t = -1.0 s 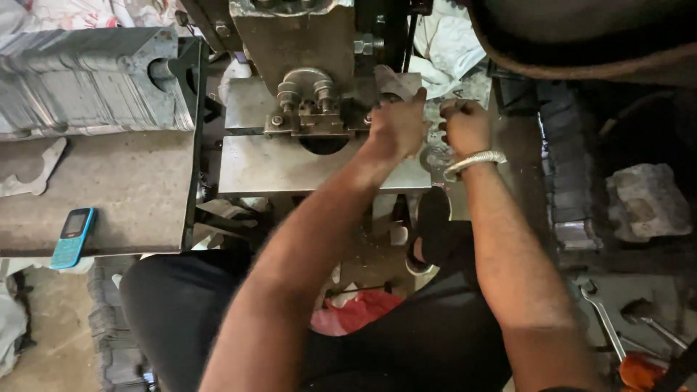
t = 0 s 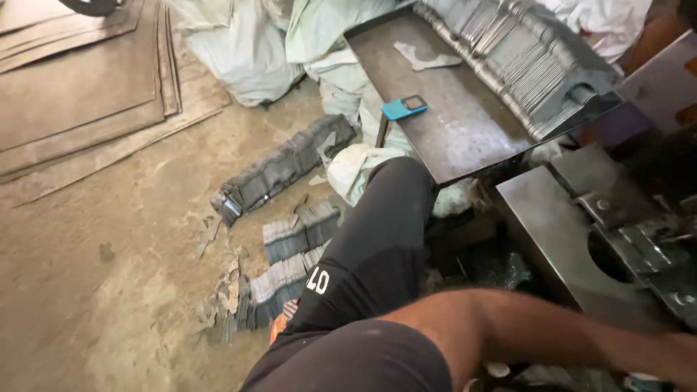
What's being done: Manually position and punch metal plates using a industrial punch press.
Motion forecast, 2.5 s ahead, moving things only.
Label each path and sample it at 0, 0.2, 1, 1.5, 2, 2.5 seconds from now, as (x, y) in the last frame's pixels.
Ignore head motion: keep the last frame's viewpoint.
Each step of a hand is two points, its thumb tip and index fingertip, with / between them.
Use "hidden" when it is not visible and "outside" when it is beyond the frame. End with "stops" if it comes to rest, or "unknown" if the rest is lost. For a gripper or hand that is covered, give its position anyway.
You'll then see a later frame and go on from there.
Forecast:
small stack of metal plates: (656, 343) (649, 345) (648, 343) (662, 332) (683, 342) (666, 357)
left hand: (627, 275)/(642, 243) (653, 324)/(692, 292) (665, 342)/(696, 337) (669, 314)/(688, 304) (461, 310)/(483, 305) (483, 298)/(502, 288)

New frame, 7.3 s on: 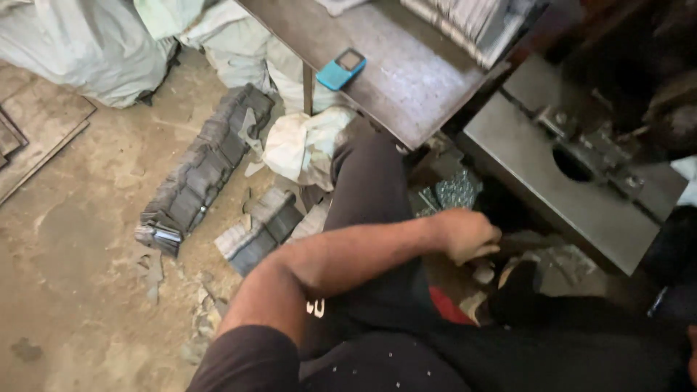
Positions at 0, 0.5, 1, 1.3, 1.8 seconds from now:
left hand: (495, 251)/(486, 243) (492, 213)/(490, 205) outside (488, 13)/outside (485, 21)/outside

